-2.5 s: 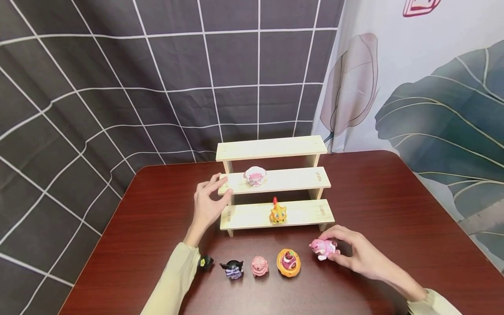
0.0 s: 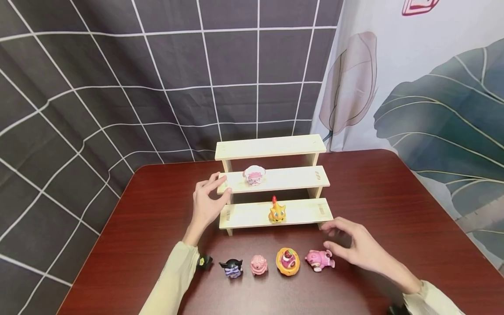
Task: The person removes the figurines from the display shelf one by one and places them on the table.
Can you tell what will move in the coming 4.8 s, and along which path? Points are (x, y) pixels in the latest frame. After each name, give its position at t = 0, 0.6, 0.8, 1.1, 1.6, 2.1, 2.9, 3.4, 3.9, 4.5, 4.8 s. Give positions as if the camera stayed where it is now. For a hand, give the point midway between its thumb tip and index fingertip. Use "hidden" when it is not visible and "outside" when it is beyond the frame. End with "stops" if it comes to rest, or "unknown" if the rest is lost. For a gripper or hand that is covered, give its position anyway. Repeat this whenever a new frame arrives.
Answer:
white and pink figurine: (254, 175) (254, 175) (254, 175) (254, 175) (254, 175) (254, 175) (254, 174) (262, 175) (276, 177) (294, 187) (303, 194)
right hand: (327, 240) (305, 197) (296, 188) (288, 179) (273, 174) (262, 173) (257, 174) (265, 173) (280, 177) (297, 187) (307, 195)

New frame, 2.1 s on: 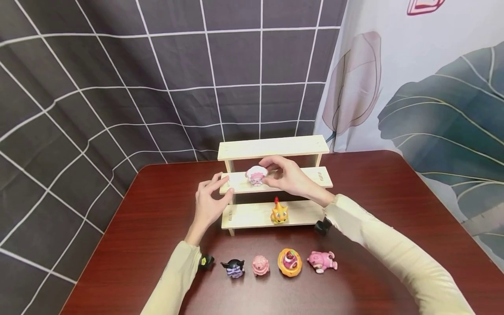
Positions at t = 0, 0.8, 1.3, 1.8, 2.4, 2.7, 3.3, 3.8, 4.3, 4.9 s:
white and pink figurine: (257, 175) (257, 175) (264, 175) (279, 178) (297, 188) (306, 195) (326, 212) (337, 223) (350, 236) (356, 248)
right hand: (265, 174) (259, 174) (267, 174) (282, 177) (300, 188) (310, 196) (329, 213) (342, 225) (355, 237) (360, 249)

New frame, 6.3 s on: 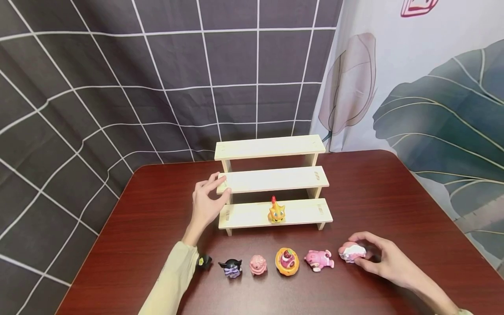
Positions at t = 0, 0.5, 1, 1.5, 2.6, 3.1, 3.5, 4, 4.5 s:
right hand: (356, 254) (358, 248) (354, 227) (324, 218) (286, 211) (283, 213) (281, 214) (279, 214) (286, 216)

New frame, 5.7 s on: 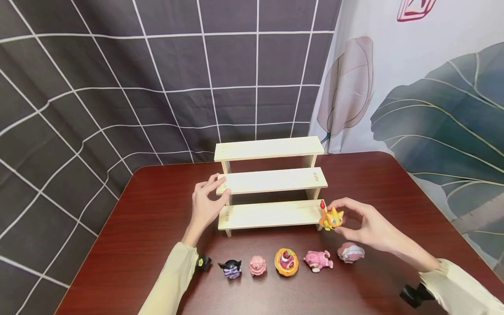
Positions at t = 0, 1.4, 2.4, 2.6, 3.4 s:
orange figurine with red-tipped tail: (332, 219) (371, 231) (375, 245) (375, 247) hidden
right hand: (336, 222) (378, 237) (380, 249) (381, 250) unknown

